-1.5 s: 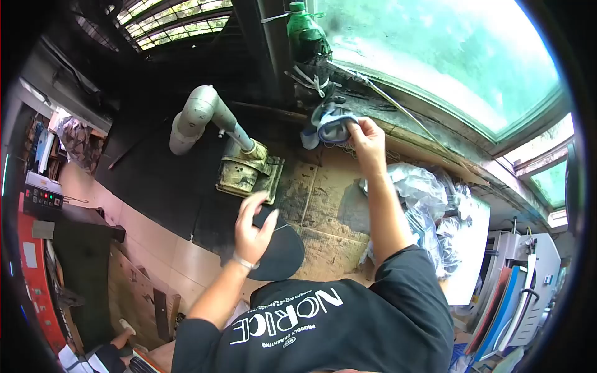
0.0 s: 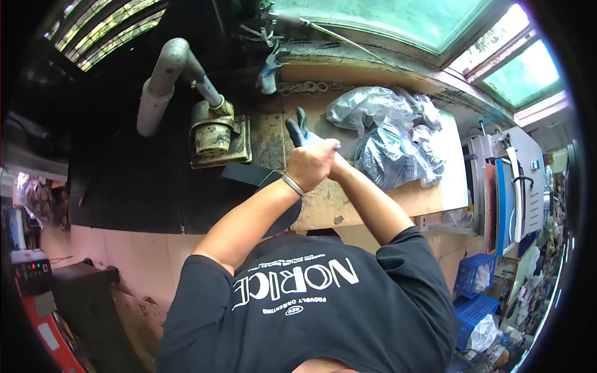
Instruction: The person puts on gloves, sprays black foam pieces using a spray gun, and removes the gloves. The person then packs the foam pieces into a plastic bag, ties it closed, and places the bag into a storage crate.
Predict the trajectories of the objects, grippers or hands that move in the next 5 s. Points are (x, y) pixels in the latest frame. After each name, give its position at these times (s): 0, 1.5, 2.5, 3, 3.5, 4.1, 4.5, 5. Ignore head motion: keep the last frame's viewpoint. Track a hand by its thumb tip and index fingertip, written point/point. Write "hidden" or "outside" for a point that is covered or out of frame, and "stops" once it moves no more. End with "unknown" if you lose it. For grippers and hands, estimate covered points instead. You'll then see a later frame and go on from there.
left hand: (332, 151)/(336, 145) (273, 71)/(271, 76) (329, 169)/(329, 157) (329, 160)/(331, 157) (331, 149)/(326, 146) (340, 125)/(333, 115) (316, 119)/(303, 110) (220, 190)/(229, 175)
right hand: (309, 135)/(298, 131) (339, 112)/(327, 115) (343, 161)/(341, 161) (346, 168)/(345, 166) (353, 177)/(350, 174) (352, 186)/(351, 186) (358, 194)/(358, 200) (301, 36)/(301, 15)

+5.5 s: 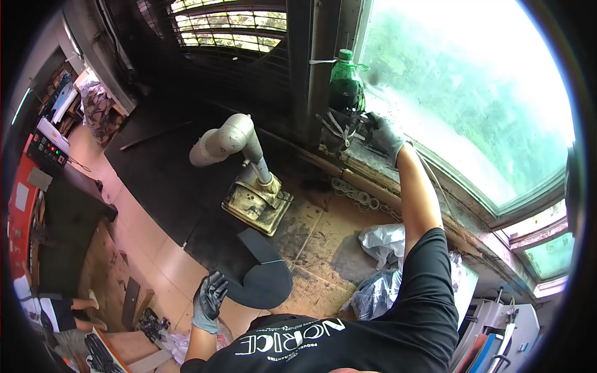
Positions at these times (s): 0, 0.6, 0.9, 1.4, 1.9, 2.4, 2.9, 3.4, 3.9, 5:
black spray gun with paint cup and hose: (353, 107) (402, 119) (490, 203) (451, 348) (249, 340) (155, 281) (144, 190) (155, 165) (156, 254) (291, 252)
left hand: (205, 279)/(218, 274) (217, 275)/(228, 270) (250, 273)/(262, 266) (312, 300)/(319, 293) (211, 323)/(223, 306) (137, 267)/(142, 257) (117, 221)/(127, 217) (126, 263)/(133, 267) (157, 263)/(167, 262) (218, 278)/(232, 273)
right hand: (372, 127)/(368, 118) (414, 133)/(410, 120) (488, 220)/(492, 211) (440, 360)/(447, 354) (250, 360)/(250, 351) (153, 298)/(152, 286) (142, 193)/(145, 179) (154, 163)/(160, 157) (156, 259)/(163, 252) (283, 252)/(283, 245)

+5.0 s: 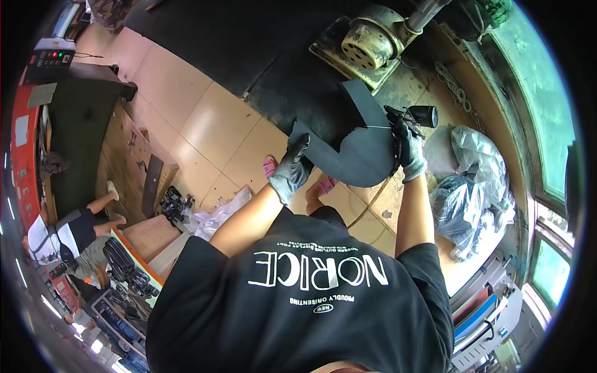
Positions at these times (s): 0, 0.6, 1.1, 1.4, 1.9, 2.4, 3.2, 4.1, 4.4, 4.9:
black spray gun with paint cup and hose: (410, 121) (401, 120) (384, 140) (399, 159) (319, 142) (245, 84) (156, 1) outside outside outside
bundled stack of black U-shaped foam pieces: (356, 149) (352, 150) (329, 161) (314, 155) (190, 59) outside outside stops
left hand: (304, 138)/(315, 135) (303, 140)/(309, 135) (281, 148)/(292, 144) (291, 147)/(281, 126) (183, 69)/(185, 34) (163, 11)/outside outside outside stops
right hand: (400, 119)/(393, 111) (389, 123)/(382, 117) (370, 146)/(366, 132) (387, 158)/(383, 145) (300, 142)/(303, 134) (228, 88)/(238, 79) (141, 10)/(151, 0) outside outside outside

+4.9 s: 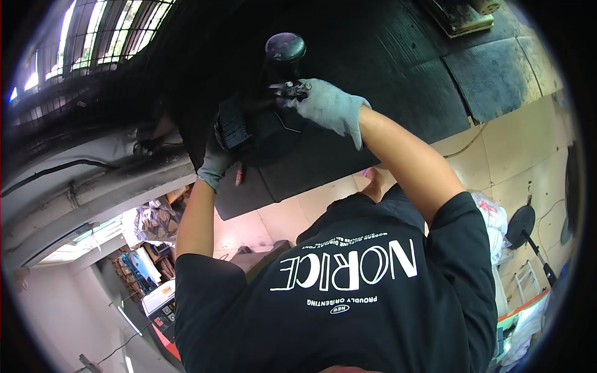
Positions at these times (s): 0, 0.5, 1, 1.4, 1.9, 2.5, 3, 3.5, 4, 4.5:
black spray gun with paint cup and hose: (287, 78) (292, 82) (277, 95) (277, 99) (285, 98) (281, 70) (273, 77) (268, 85) (304, 73) (329, 100)
bundled stack of black U-shaped foam pieces: (257, 121) (258, 124) (256, 126) (256, 128) (257, 123) (258, 121) (257, 124) (256, 123) (265, 122) (269, 122)
left hand: (252, 146)/(226, 112) (251, 146)/(227, 113) (252, 148)/(228, 113) (252, 145)/(230, 113) (249, 143)/(226, 111) (252, 146)/(231, 112) (252, 146)/(231, 113) (244, 138)/(224, 110) (255, 147)/(235, 115) (262, 153)/(242, 119)
right hand: (291, 104)/(279, 99) (299, 105)/(295, 108) (290, 121)/(289, 124) (287, 129)/(295, 129) (301, 123)/(299, 127) (284, 95)/(291, 96) (277, 102)/(277, 104) (276, 112)/(278, 113) (305, 99)/(295, 97) (329, 131)/(324, 127)

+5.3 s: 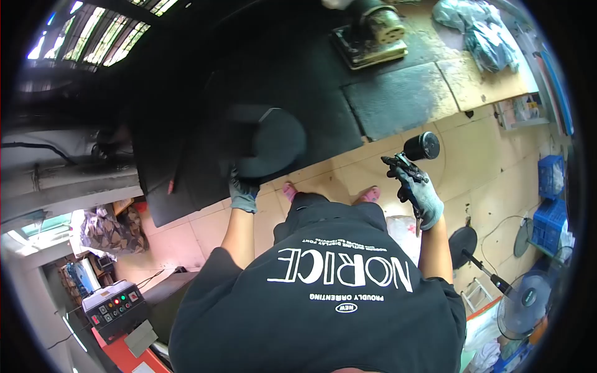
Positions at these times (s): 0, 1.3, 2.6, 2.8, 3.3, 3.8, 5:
black spray gun with paint cup and hose: (409, 160) (505, 62) hidden hidden outside outside outside
left hand: (232, 164)/(241, 155) (526, 64)/(518, 48) outside unknown
right hand: (398, 171)/(390, 162) (549, 124)/(545, 123) unknown

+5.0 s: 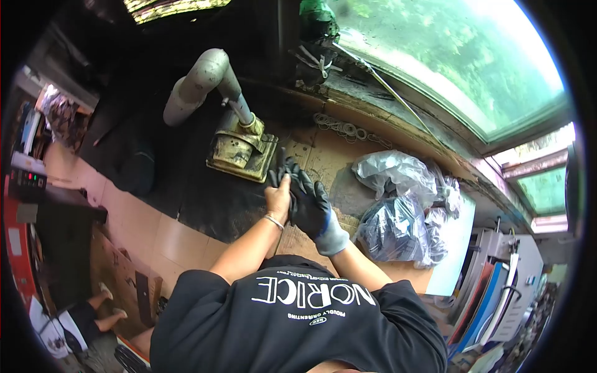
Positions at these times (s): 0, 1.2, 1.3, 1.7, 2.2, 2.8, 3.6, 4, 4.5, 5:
bundled stack of black U-shaped foam pieces: (133, 170) (133, 170) (133, 170) (133, 170) (133, 170) (133, 173) (124, 174) (152, 213) (317, 243) (303, 231)
left hand: (286, 174)/(288, 176) (347, 107)/(340, 100) (348, 110)/(337, 104) (252, 213)/(249, 207) (112, 192)/(123, 197) (117, 181)/(123, 183) (116, 185)/(121, 185) (129, 219)/(141, 216) (243, 261)/(253, 245) (256, 267)/(255, 258)
right hand: (301, 195)/(294, 177) (340, 243)/(342, 234) (338, 240)/(338, 231) (285, 244)/(283, 236) (141, 163)/(155, 169) (136, 154)/(156, 161) (121, 170)/(131, 162) (149, 220)/(161, 203) (311, 265)/(355, 243) (275, 262)/(276, 243)

